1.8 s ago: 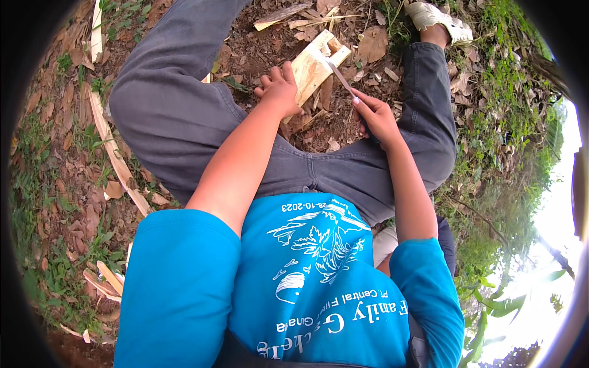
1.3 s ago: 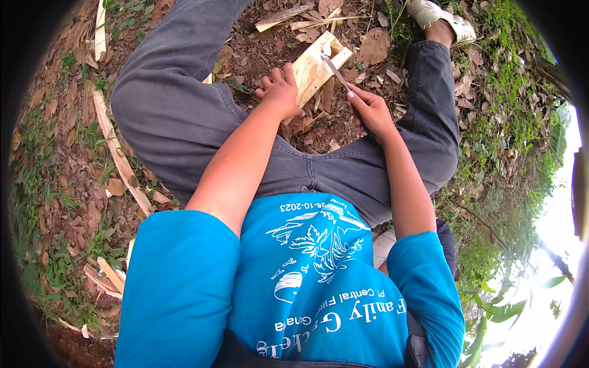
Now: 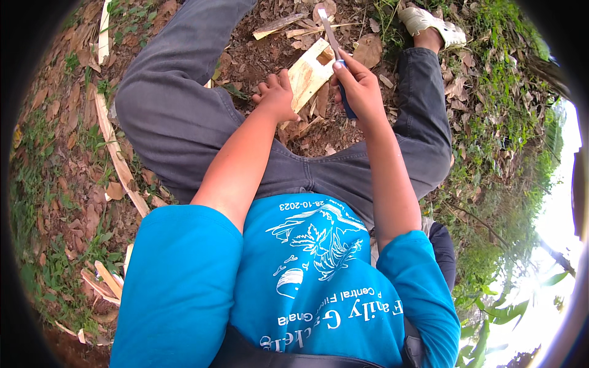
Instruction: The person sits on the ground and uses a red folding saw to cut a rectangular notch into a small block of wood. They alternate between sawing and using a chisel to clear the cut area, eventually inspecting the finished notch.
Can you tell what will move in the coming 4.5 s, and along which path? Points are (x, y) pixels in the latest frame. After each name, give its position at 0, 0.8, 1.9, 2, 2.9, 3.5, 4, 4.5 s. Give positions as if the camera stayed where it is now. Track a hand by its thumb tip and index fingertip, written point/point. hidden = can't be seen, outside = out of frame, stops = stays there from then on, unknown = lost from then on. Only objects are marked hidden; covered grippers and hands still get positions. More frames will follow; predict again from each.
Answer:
pale wooden block with rectangular notch: (305, 78) (308, 78) (308, 78) (308, 75) (306, 79) (307, 77) (315, 111) (315, 111)
blue-handled chisel: (338, 61) (362, 88) (352, 87) (349, 90) (354, 75) (323, 84) (360, 99) (338, 89)
left hand: (297, 120)/(283, 71) (299, 120)/(286, 70) (298, 121)/(283, 71) (297, 119)/(282, 70) (298, 117)/(283, 67) (298, 107)/(279, 68) (315, 48)/(314, 29) outside
right hand: (335, 67)/(334, 53) (378, 91)/(363, 84) (354, 83)/(347, 83) (352, 86)/(345, 85) (364, 74)/(359, 71) (303, 107)/(296, 101) (350, 116)/(341, 105) (352, 99)/(367, 80)

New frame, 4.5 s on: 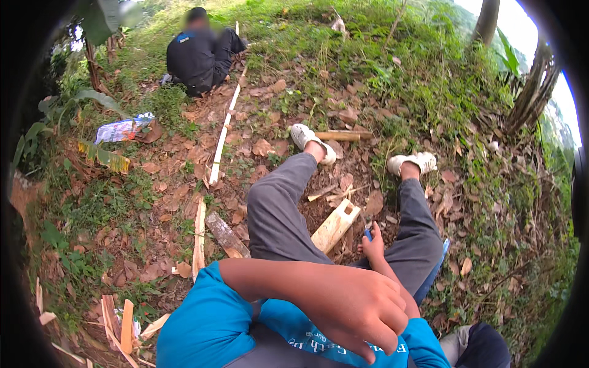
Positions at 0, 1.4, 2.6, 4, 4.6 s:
pale wooden block with rectangular notch: (333, 229) (333, 229) (335, 220) (333, 175) (331, 176)
blue-handled chisel: (367, 232) (405, 249) (397, 299) (397, 299) hidden
red-handled hand saw: (432, 274) (432, 274) (431, 283) (448, 268) (406, 149)
left hand: (375, 357)/(388, 344) (206, 128)/(218, 22) (333, 235)/(328, 204) (323, 182)/(335, 163) (338, 188)/(328, 160)
right hand: (376, 236)/(385, 221) (403, 261)/(402, 253) (397, 311)/(406, 316) (441, 297)/(436, 299) (384, 196)/(383, 205)

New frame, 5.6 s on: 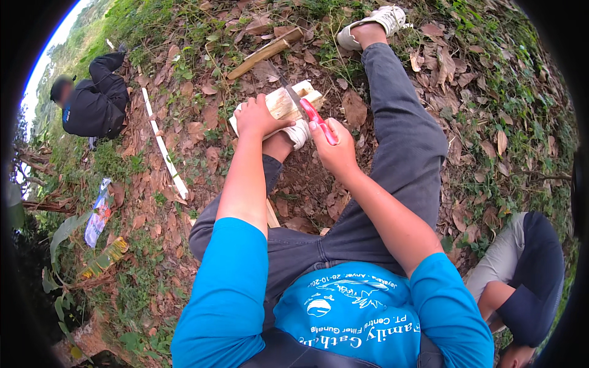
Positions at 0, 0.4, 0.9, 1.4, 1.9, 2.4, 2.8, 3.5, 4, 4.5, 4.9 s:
pale wooden block with rectangular notch: (276, 108) (271, 113) (264, 110) (266, 109) (269, 110) (266, 108) stops
red-handled hand saw: (303, 103) (288, 115) (311, 140) (296, 120) (309, 125) (270, 94) (317, 138) (323, 130) (297, 109) (275, 89) (325, 125)
left hand: (291, 124)/(260, 98) (283, 130)/(252, 103) (277, 123)/(243, 105) (278, 121)/(243, 106) (280, 123)/(246, 105) (278, 120)/(243, 105) (279, 117)/(246, 102) (281, 114)/(250, 98) stops
right hand: (311, 124)/(322, 139) (298, 143)/(316, 153) (336, 174)/(354, 184) (314, 149)/(333, 159) (338, 161)/(359, 171) (289, 111)/(303, 119) (349, 174)/(364, 182) (359, 163)/(371, 170) (331, 135)/(343, 143) (306, 105)/(318, 115) (361, 156)/(372, 161)

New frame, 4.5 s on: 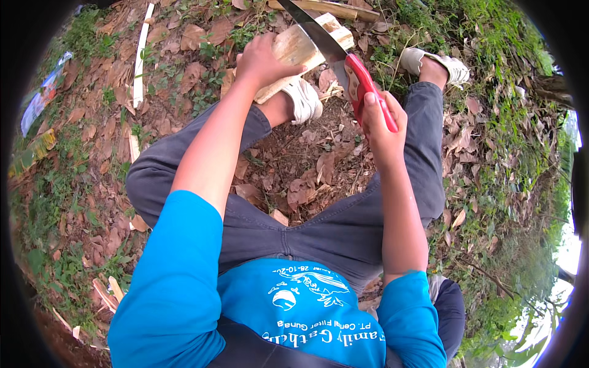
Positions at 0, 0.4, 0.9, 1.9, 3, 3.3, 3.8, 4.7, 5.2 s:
pale wooden block with rectangular notch: (295, 52) (296, 56) (305, 61) (314, 56) (312, 54) (319, 56) (313, 54) stops
red-handled hand saw: (341, 57) (367, 132) (352, 84) (372, 124) (371, 130) (376, 91) (378, 140) (377, 117) (383, 109)
left hand: (302, 70)/(275, 34) (302, 72)/(276, 37) (308, 77)/(299, 41) (319, 75)/(312, 38) (320, 75)/(313, 35) (322, 76)/(317, 36) (321, 73)/(316, 36) stops
right hand: (361, 99)/(362, 114) (386, 187)/(387, 193) (355, 116)/(355, 128) (378, 162)/(375, 180) (376, 170)/(371, 184) (381, 124)/(375, 141) (388, 185)/(381, 197) (381, 168)/(393, 145) (391, 149)/(394, 130)

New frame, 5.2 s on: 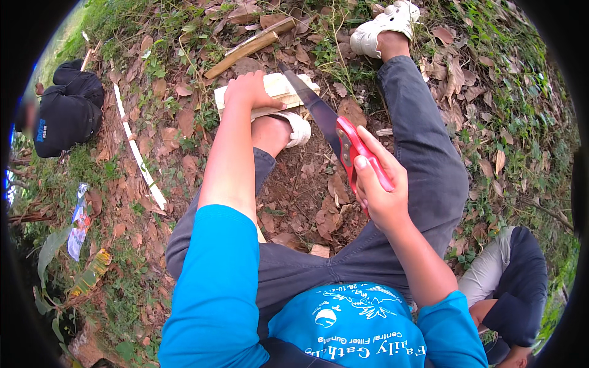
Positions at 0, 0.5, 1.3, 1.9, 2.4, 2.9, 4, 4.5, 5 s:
red-handled hand saw: (332, 125) (334, 137) (312, 101) (312, 125) (349, 172) (316, 115) (311, 107) (317, 118) (339, 152)
right hand: (358, 163)/(359, 136) (367, 161)/(361, 136) (330, 120)/(332, 100) (329, 157)/(334, 128) (369, 208)/(368, 178) (330, 147)/(333, 120) (320, 143)/(320, 116) (332, 146)/(334, 119) (351, 188)/(349, 160)

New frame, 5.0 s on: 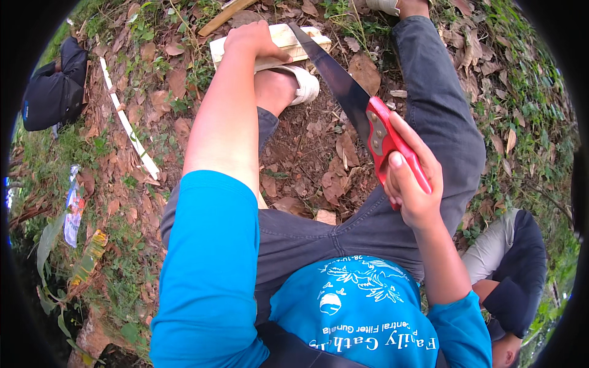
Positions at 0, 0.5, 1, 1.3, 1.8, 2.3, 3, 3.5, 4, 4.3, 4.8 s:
red-handled hand saw: (360, 106) (336, 69) (332, 59) (339, 77) (331, 70) (375, 132) (366, 111) (322, 64) (358, 82) (329, 62) (376, 109)
left hand: (285, 60)/(261, 29) (287, 61)/(258, 26) (274, 30)/(249, 28) (273, 27)/(248, 25) (268, 24)/(246, 24) (263, 25)/(248, 29) (264, 26)/(250, 30) (266, 25)/(252, 31) (268, 25)/(255, 29) (264, 26)/(251, 30) (263, 26)/(249, 29)
right hand: (373, 148)/(371, 116) (357, 106)/(360, 82) (348, 88)/(351, 65) (363, 125)/(366, 96) (347, 106)/(353, 76) (403, 183)/(404, 147) (401, 151)/(397, 121) (332, 101)/(337, 73) (388, 97)/(382, 77) (343, 93)/(348, 67) (412, 137)/(403, 109)

